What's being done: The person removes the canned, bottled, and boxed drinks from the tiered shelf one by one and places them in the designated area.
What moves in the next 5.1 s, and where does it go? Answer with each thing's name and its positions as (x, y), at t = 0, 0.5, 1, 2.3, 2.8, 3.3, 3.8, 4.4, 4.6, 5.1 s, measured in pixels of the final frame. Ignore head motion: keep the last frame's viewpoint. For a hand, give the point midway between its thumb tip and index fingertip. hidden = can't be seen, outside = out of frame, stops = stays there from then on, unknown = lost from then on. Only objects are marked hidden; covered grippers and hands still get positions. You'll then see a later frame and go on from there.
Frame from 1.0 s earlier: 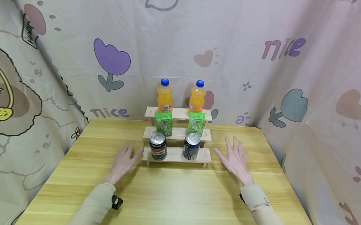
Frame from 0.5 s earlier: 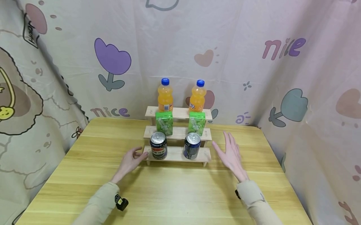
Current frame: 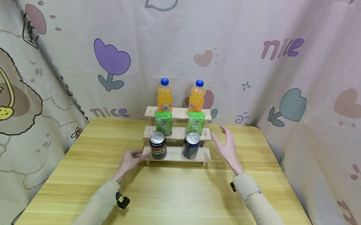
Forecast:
orange soda bottle with blue cap: (197, 98) (197, 98) (197, 98) (196, 98) (198, 97) (214, 94) (238, 106) (244, 121) (243, 125) (241, 136)
right hand: (214, 130) (211, 116) (206, 99) (194, 84) (196, 82) (213, 78) (239, 90) (246, 108) (244, 114) (242, 125)

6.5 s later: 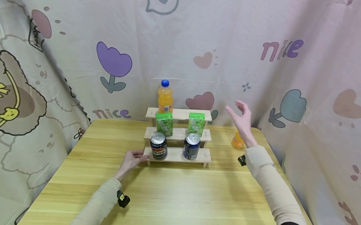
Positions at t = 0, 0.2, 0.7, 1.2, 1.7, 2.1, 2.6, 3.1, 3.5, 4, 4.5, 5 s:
orange soda bottle with blue cap: (165, 99) (165, 99) (165, 99) (165, 99) (165, 99) (165, 99) (171, 96) (204, 89) (221, 98) (223, 115) (223, 129) (222, 134)
right hand: (229, 104) (217, 99) (187, 91) (169, 87) (160, 83) (157, 84) (166, 79) (201, 73) (219, 83) (222, 101) (224, 117) (224, 122)

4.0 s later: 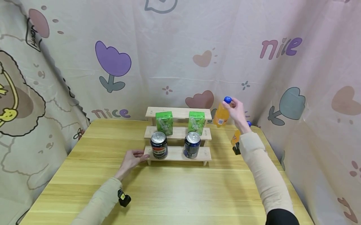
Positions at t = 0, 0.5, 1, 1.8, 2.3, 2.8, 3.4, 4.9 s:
orange soda bottle with blue cap: (223, 113) (223, 128) (222, 132) stops
green drink carton: (196, 123) (196, 123) (196, 123) (196, 123) (196, 123) (197, 124) (196, 123) (222, 126)
right hand: (222, 100) (224, 116) (224, 121) (222, 114) (205, 113) (195, 114) (192, 116) (221, 118)

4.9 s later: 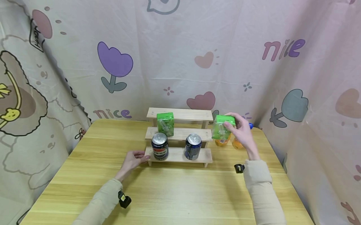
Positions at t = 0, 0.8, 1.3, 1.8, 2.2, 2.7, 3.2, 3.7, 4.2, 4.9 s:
green drink carton: (223, 128) (248, 139) (248, 145) (248, 148) stops
right hand: (222, 120) (249, 133) (249, 139) (248, 142) (247, 143) (249, 143) (251, 141) (256, 136) (248, 128) (217, 125)

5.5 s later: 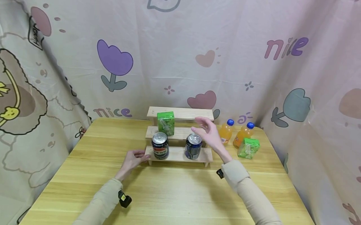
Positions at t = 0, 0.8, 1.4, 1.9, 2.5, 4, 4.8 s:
green drink carton: (166, 123) (166, 123) (166, 124) (168, 124) (181, 116) (230, 133) (227, 144)
right hand: (191, 124) (168, 119) (165, 119) (167, 118) (184, 111) (234, 132) (229, 139)

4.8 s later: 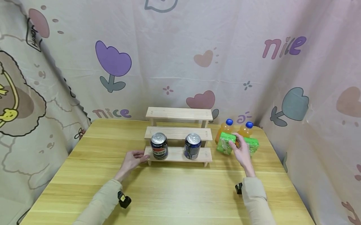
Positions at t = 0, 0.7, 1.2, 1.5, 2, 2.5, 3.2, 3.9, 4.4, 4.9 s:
dark blue soda can: (192, 146) (192, 146) (192, 146) (192, 146) (192, 146) (192, 146) (193, 146) (200, 147) (223, 151) (248, 158)
right hand: (228, 138) (227, 139) (230, 138) (230, 135) (213, 136) (191, 144) (187, 142) (196, 144) (221, 149) (247, 156)

